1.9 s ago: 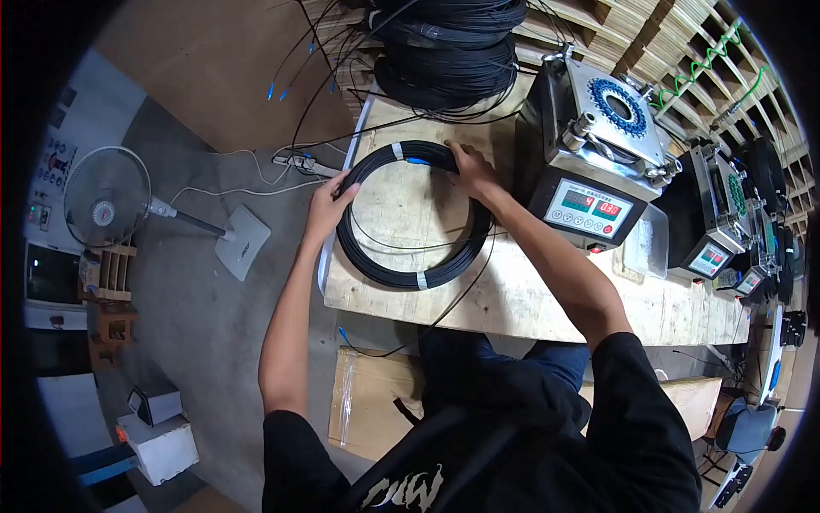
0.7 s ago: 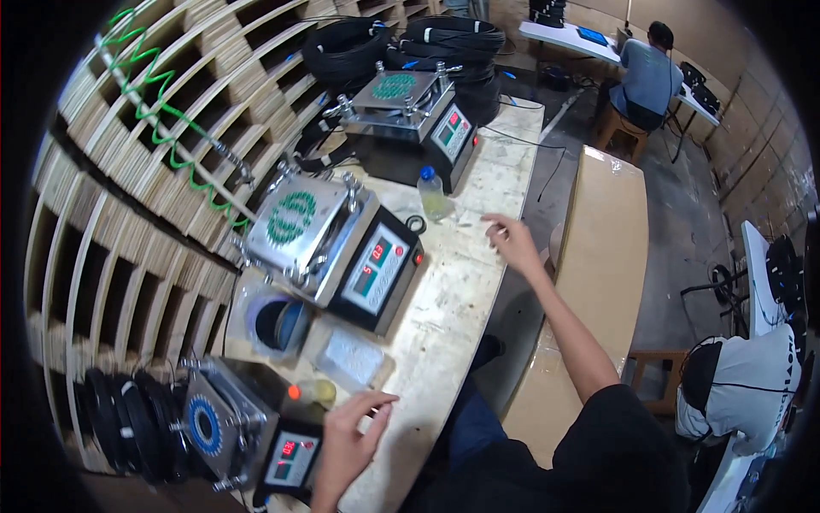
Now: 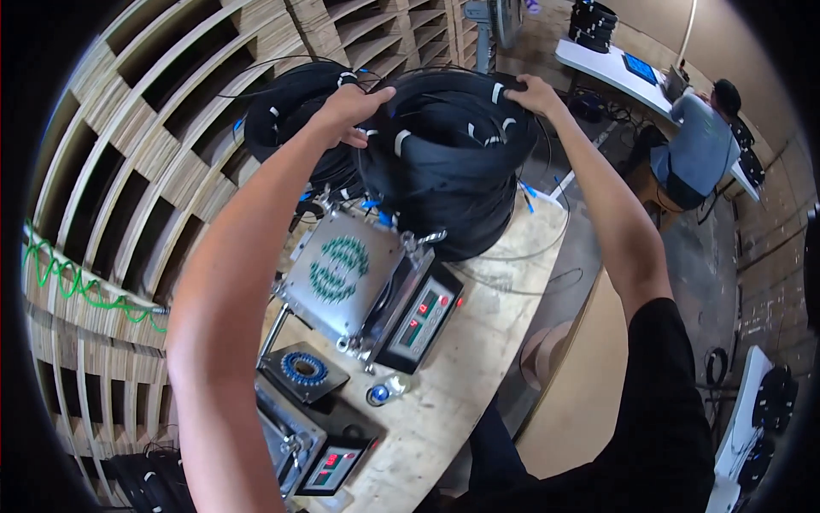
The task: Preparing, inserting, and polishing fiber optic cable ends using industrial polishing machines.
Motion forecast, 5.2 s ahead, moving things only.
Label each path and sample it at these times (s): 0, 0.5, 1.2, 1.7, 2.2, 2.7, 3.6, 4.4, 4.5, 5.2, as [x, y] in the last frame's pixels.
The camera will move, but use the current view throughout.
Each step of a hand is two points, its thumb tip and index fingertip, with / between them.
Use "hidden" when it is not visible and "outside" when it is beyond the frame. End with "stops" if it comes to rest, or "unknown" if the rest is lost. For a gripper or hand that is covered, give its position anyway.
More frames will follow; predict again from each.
black fiber cable coil: [448, 118] [442, 135] [455, 91] [324, 34] [272, 232] [376, 351] [433, 359] [442, 360] [450, 334] [453, 361]
left hand: [392, 90]/[364, 100] [380, 126]/[371, 129] [371, 75]/[355, 80] [496, 348]/[475, 303] [305, 353]/[316, 347] [376, 425]/[347, 430] [376, 409]/[325, 384] [443, 314]/[409, 284] [420, 336]/[378, 291] [401, 415]/[361, 408]
right hand: [505, 93]/[516, 78] [489, 109]/[491, 106] [498, 51]/[492, 39] outside [406, 178]/[415, 124] [462, 238]/[429, 212] [514, 259]/[480, 196] [455, 280]/[425, 257] [466, 262]/[438, 243] [476, 288]/[448, 257]

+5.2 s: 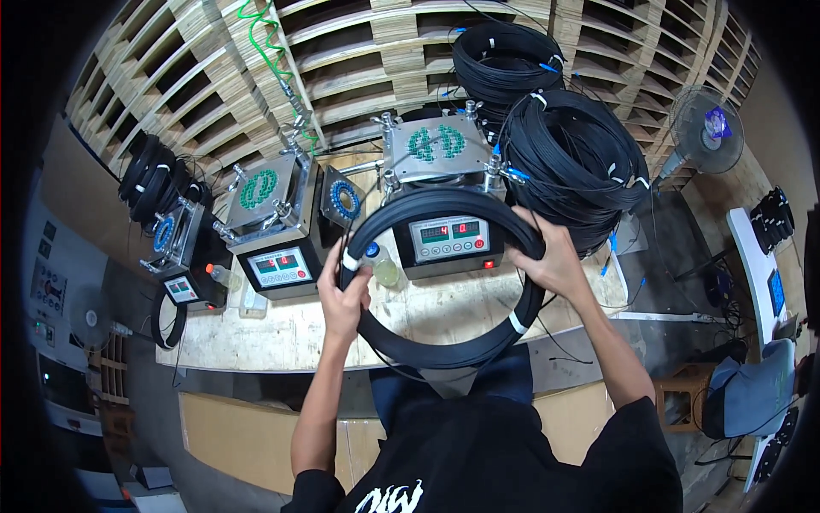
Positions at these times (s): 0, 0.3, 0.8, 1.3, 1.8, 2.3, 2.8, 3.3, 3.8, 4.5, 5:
black fiber cable coil: [442, 278] [444, 227] [451, 206] [447, 212] [446, 202] stops
blue fiber connector: hidden hidden hidden hidden [377, 313] [377, 288] [374, 295] [364, 307] [385, 308] [348, 299] [469, 286]
blue fiber connector: hidden hidden hidden hidden hidden hidden hidden [601, 191] [534, 166] [552, 171] [479, 253]
left hand: [368, 269]/[352, 236] [367, 216]/[356, 180] [382, 197]/[376, 162] [371, 162]/[383, 173] [350, 187]/[364, 184] [337, 193]/[343, 185] [326, 242]/[332, 238] [307, 292]/[321, 306] [339, 280]/[353, 294] [292, 228]/[318, 222] [384, 235]/[408, 220]
right hand: [513, 249]/[517, 210] [512, 189]/[512, 136] [520, 182]/[513, 128] [509, 171]/[509, 147] [538, 161]/[530, 143] [549, 153]/[544, 145] [572, 158]/[568, 154] [588, 159]/[596, 172] [537, 153]/[540, 156] [544, 141]/[527, 144] [451, 246]/[456, 243]

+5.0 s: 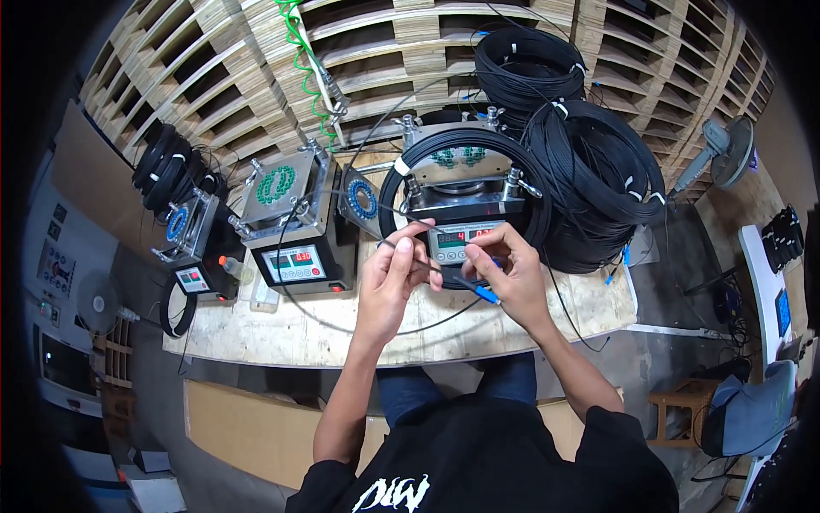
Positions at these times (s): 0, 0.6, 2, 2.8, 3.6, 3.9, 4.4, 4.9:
blue fiber connector: [486, 294] [501, 251] [494, 235] [499, 235] [478, 255] [483, 252] [486, 247] [490, 256]
blue fiber connector: [497, 262] [496, 243] [484, 225] [492, 230] [471, 255] [474, 252] [480, 249] [479, 257]
left hand: [405, 239]/[429, 225] [423, 272]/[403, 287] [475, 253]/[481, 246] [478, 256]/[478, 272] [478, 248]/[480, 238] [487, 241]/[477, 232] [480, 238]/[474, 229] [472, 199]/[461, 198]
right hand: [470, 253]/[475, 250] [477, 229]/[484, 227] [484, 242]/[474, 228] [488, 240]/[472, 239] [473, 265]/[468, 274] [478, 264]/[475, 275] [483, 257]/[480, 270] [484, 267]/[479, 279]

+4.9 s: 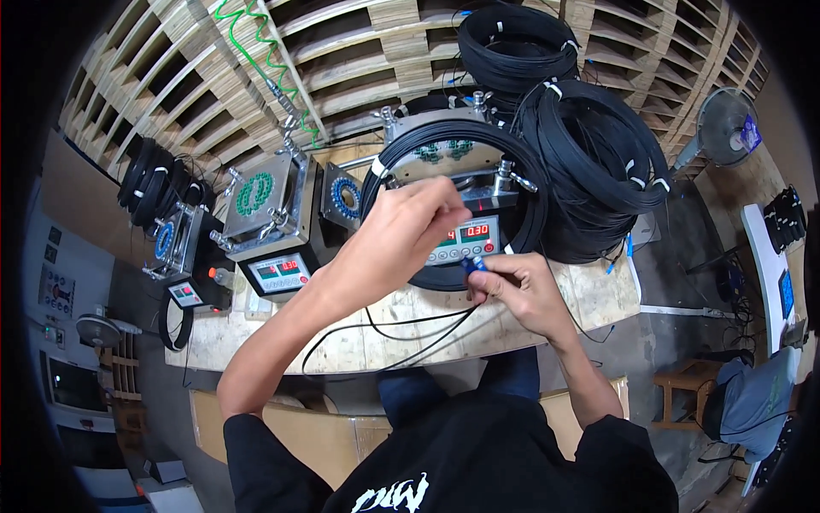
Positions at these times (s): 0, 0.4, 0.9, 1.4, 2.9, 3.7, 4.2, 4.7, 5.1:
blue fiber connector: [479, 264] [484, 266] [482, 272] [490, 264] [505, 184] [528, 189] [508, 167] [355, 235] [269, 282]
blue fiber connector: [468, 265] [471, 267] [470, 275] [477, 264] [496, 185] [521, 183] [503, 160] [595, 88] [582, 98]
left hand: [455, 207]/[442, 206] [461, 249]/[459, 243] [461, 267]/[455, 259] [456, 259]/[455, 251] [226, 254]/[228, 247] [435, 250]/[433, 255] [408, 188]/[404, 171] [338, 165]/[330, 129] [311, 207]/[316, 167]
right hand: [473, 277]/[469, 289] [477, 277]/[468, 291] [474, 284]/[477, 302] [481, 276]/[474, 283] [496, 198]/[483, 205] [511, 192]/[494, 190] [489, 166]/[476, 168] [567, 83]/[563, 82] [592, 75]/[588, 62]

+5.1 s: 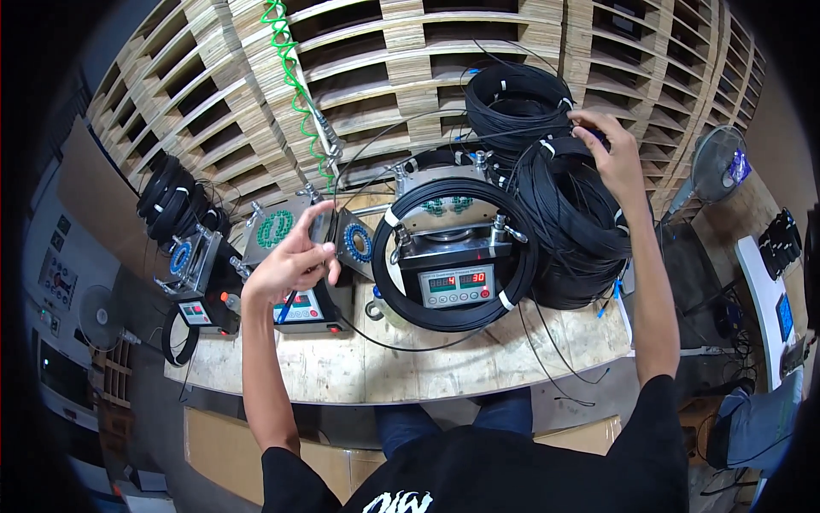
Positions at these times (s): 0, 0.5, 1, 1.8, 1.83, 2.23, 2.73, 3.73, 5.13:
blue fiber connector: [287, 305] [341, 323] [379, 367] [388, 267] [389, 267] [344, 280] [371, 248] [404, 172] [430, 177]
blue fiber connector: [567, 154] [556, 164] [546, 173] [530, 175] [531, 176] [530, 175] [533, 176] [495, 163] [454, 178]
left hand: [330, 244]/[336, 210] [332, 259]/[328, 234] [362, 297]/[364, 281] [349, 210]/[336, 203] [349, 210]/[338, 202] [335, 209]/[326, 213] [328, 190]/[339, 193] [388, 153]/[386, 139] [425, 169]/[420, 153]
right hand: [576, 132]/[573, 121] [571, 136]/[571, 125] [532, 150]/[528, 144] [521, 147]/[513, 147] [521, 147]/[514, 147] [524, 144]/[518, 140] [531, 146]/[522, 145] [495, 149]/[486, 148] [454, 168]/[456, 171]

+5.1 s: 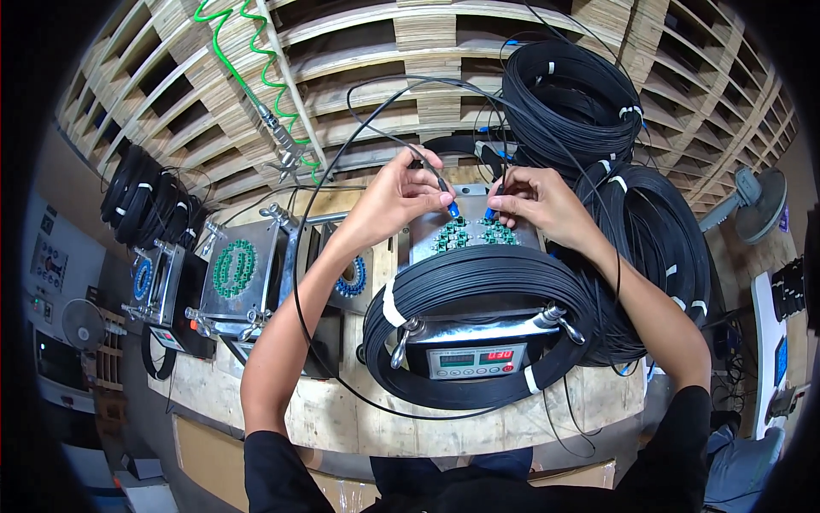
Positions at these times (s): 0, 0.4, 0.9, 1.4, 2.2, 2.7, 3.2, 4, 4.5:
blue fiber connector: [454, 209] [454, 207] [460, 213] [461, 217] [458, 222] [460, 221] [462, 225] [455, 215] [455, 215]
left hand: [448, 197]/[440, 167] [450, 194]/[440, 167] [459, 201]/[452, 185] [465, 208]/[454, 196] [462, 220]/[459, 209] [461, 219]/[467, 207] [459, 219]/[459, 211] [389, 174]/[395, 174] [386, 177]/[397, 177]
right hand: [492, 201]/[492, 201] [489, 209]/[496, 209] [488, 210]/[499, 209] [485, 218]/[500, 213] [487, 218]/[493, 210] [493, 217]/[492, 206] [494, 220]/[496, 210] [529, 165]/[525, 166] [534, 165]/[527, 162]

